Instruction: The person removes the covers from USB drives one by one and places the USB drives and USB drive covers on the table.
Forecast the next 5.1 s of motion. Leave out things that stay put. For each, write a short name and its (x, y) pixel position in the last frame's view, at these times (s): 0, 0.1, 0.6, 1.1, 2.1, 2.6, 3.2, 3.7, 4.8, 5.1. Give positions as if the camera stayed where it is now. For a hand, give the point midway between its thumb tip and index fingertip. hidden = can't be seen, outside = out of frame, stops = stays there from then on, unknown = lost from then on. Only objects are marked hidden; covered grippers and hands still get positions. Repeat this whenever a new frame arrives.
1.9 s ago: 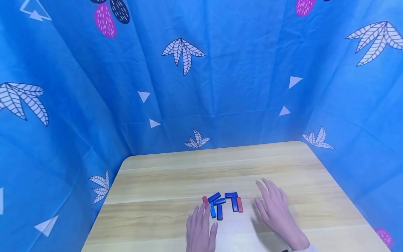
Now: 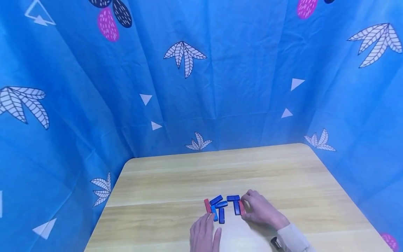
red USB drive: (242, 208) (243, 207) (244, 199) (243, 189) (234, 194) (227, 200) (224, 213) (231, 215) (225, 212) (242, 216)
left hand: (214, 223) (215, 223) (216, 221) (217, 211) (231, 202) (227, 208) (227, 216) (227, 212) (218, 207) (172, 188)
right hand: (240, 211) (241, 210) (241, 203) (241, 190) (232, 197) (226, 204) (227, 216) (228, 222) (223, 224) (239, 223)

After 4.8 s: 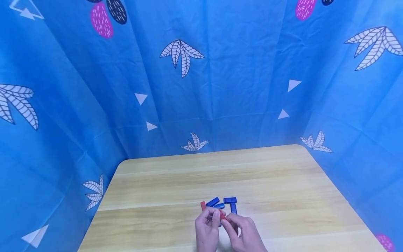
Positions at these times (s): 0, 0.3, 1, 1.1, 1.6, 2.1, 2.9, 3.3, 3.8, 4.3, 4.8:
red USB drive: (223, 216) (240, 219) (259, 177) (259, 177) (261, 180) stops
left hand: (216, 211) (168, 191) (190, 203) (190, 203) (192, 208) (192, 207) (196, 206) (193, 205) (188, 196) (187, 190) (188, 190)
right hand: (220, 228) (237, 227) (257, 182) (258, 182) (260, 186) stops

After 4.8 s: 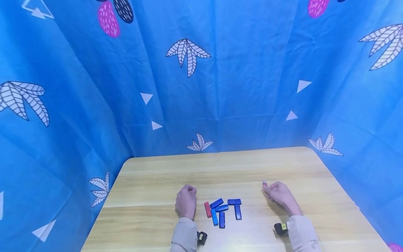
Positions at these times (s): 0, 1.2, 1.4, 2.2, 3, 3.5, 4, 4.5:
dark blue USB drive: (238, 212) (238, 212) (238, 212) (238, 212) (238, 209) (241, 199) (242, 190) (238, 191)
left hand: (192, 190) (187, 190) (190, 194) (196, 208) (199, 210) (202, 207) (208, 203) (215, 199)
right hand: (264, 190) (260, 185) (254, 186) (237, 207) (236, 217) (238, 206) (238, 196) (232, 197)

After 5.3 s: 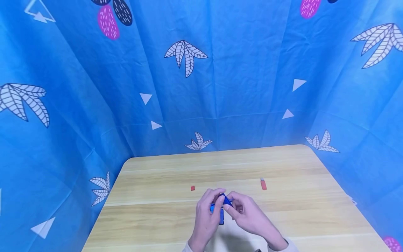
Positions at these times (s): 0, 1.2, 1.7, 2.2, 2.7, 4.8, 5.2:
dark blue USB drive: (227, 200) (231, 197) (228, 198) (225, 207) (226, 207) (252, 219) (260, 186)
left hand: (222, 194) (223, 204) (224, 208) (221, 204) (221, 208) unknown
right hand: (222, 210) (225, 203) (225, 202) (222, 210) (225, 220) (249, 225) (257, 190)

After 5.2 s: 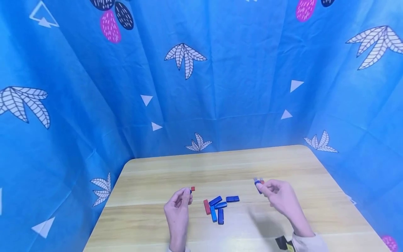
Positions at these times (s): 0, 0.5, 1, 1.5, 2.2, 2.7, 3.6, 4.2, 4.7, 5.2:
dark blue USB drive: (259, 185) (262, 172) (258, 175) (255, 185) stops
dark blue USB cap: (190, 192) (189, 195) (196, 197) (196, 198) (192, 202) (194, 196) (202, 185) (203, 186) (203, 187) (199, 187)
left hand: (185, 189) (186, 193) (192, 196) (193, 198) (192, 202) (194, 198) (201, 186) (200, 186) (202, 190) (200, 192)
right hand: (256, 189) (261, 177) (257, 183) (256, 191) (258, 191) (256, 189) (250, 191) (249, 196) (250, 198) (251, 199)

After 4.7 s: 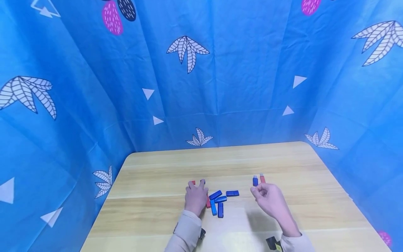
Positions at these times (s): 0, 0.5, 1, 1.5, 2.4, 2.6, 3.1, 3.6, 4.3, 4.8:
dark blue USB drive: (232, 193) (232, 193) (232, 193) (232, 193) (232, 193) (232, 193) (233, 193) (234, 193) (235, 181) (231, 180)
left hand: (202, 184) (200, 187) (199, 187) (198, 187) (198, 185) (201, 184) (205, 189) (209, 188) (214, 184) (222, 180)
right hand: (250, 193) (251, 194) (252, 186) (254, 186) (255, 181) (246, 185) (232, 195) (234, 197) (235, 184) (231, 183)

